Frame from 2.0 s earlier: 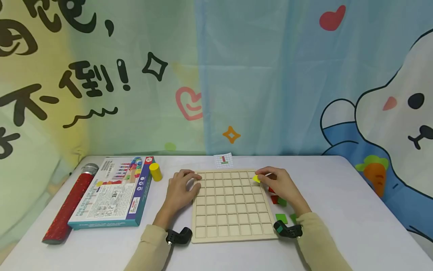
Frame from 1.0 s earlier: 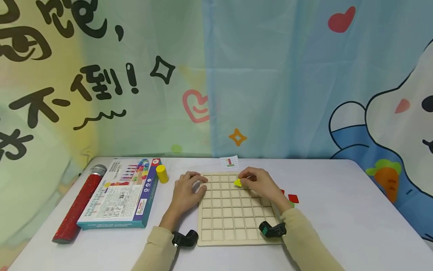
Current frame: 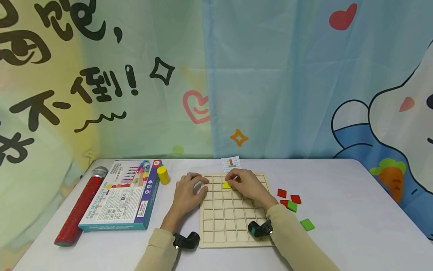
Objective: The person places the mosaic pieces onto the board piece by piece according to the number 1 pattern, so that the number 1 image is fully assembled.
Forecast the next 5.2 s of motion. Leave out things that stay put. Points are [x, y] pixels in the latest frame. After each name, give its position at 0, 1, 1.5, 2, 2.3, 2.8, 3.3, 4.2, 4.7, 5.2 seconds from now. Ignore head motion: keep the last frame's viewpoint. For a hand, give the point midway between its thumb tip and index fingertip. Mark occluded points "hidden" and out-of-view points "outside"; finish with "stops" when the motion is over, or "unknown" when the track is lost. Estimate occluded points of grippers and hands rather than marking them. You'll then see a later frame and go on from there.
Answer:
red square mosaic tile: [282, 193] [282, 193] [282, 193] [282, 193] [282, 193] [282, 193] [281, 192] [280, 188] [272, 186] [266, 184]
right hand: [232, 180] [233, 180] [246, 177] [266, 179] [274, 181] [285, 188] [285, 192] [283, 187] [275, 186] [269, 184]

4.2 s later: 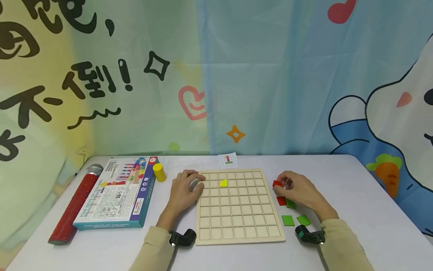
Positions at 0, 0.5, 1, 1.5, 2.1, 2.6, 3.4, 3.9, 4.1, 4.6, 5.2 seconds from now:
red square mosaic tile: [277, 184] [269, 183] [263, 181] [254, 179] [243, 182] [235, 182] stops
right hand: [280, 184] [272, 183] [266, 180] [258, 179] [247, 181] [239, 181] [237, 181] [237, 181] [240, 178] [264, 179] [282, 192]

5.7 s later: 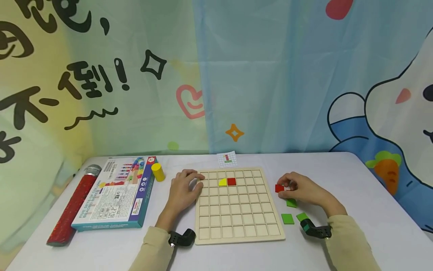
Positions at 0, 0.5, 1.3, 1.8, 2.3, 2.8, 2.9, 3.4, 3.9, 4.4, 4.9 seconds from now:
red square mosaic tile: [279, 188] [278, 185] [267, 182] [259, 182] [254, 184] [242, 186] [240, 186] [234, 189] stops
right hand: [282, 188] [282, 185] [271, 181] [263, 181] [257, 183] [246, 185] [245, 185] [239, 187] [237, 188] [247, 183] [269, 184]

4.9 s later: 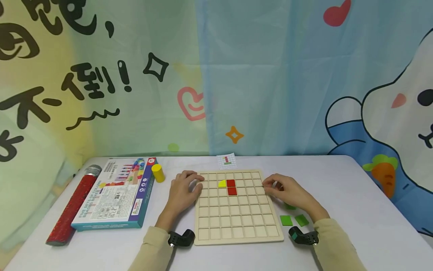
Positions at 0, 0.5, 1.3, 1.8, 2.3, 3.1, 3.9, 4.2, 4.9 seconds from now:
red square mosaic tile: [288, 196] [288, 196] [288, 196] [290, 196] [289, 194] [278, 192] [270, 191] [264, 190] [259, 187]
right hand: [268, 186] [285, 187] [297, 195] [295, 196] [294, 194] [283, 192] [274, 190] [269, 190] [263, 188]

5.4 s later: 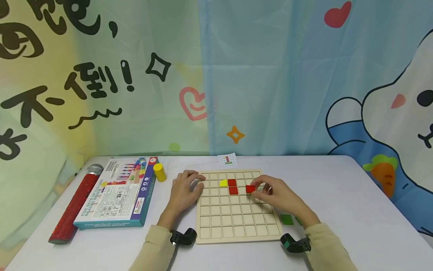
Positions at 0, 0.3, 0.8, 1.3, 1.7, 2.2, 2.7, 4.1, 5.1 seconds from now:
red square mosaic tile: [250, 189] [245, 190] [240, 194] [235, 198] stops
green square mosaic tile: [289, 205] [289, 205] [289, 205] [289, 205] [289, 205] [289, 205] [289, 205] [289, 205] [286, 197]
right hand: [256, 189] [251, 190] [246, 193] [242, 196] [242, 197] [242, 197] [243, 196] [279, 192] [293, 195]

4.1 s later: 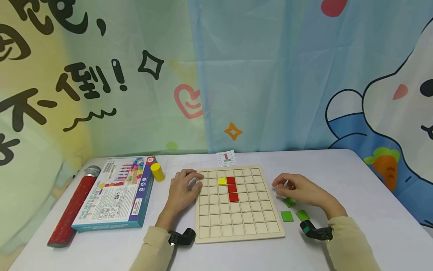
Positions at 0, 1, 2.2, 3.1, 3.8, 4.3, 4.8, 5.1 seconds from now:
green square mosaic tile: [290, 202] [286, 193] [277, 189] [259, 194] [247, 199] [238, 203] [232, 205] [227, 206]
right hand: [278, 189] [292, 192] [284, 189] [266, 194] [255, 199] [247, 202] [241, 204] [236, 205]

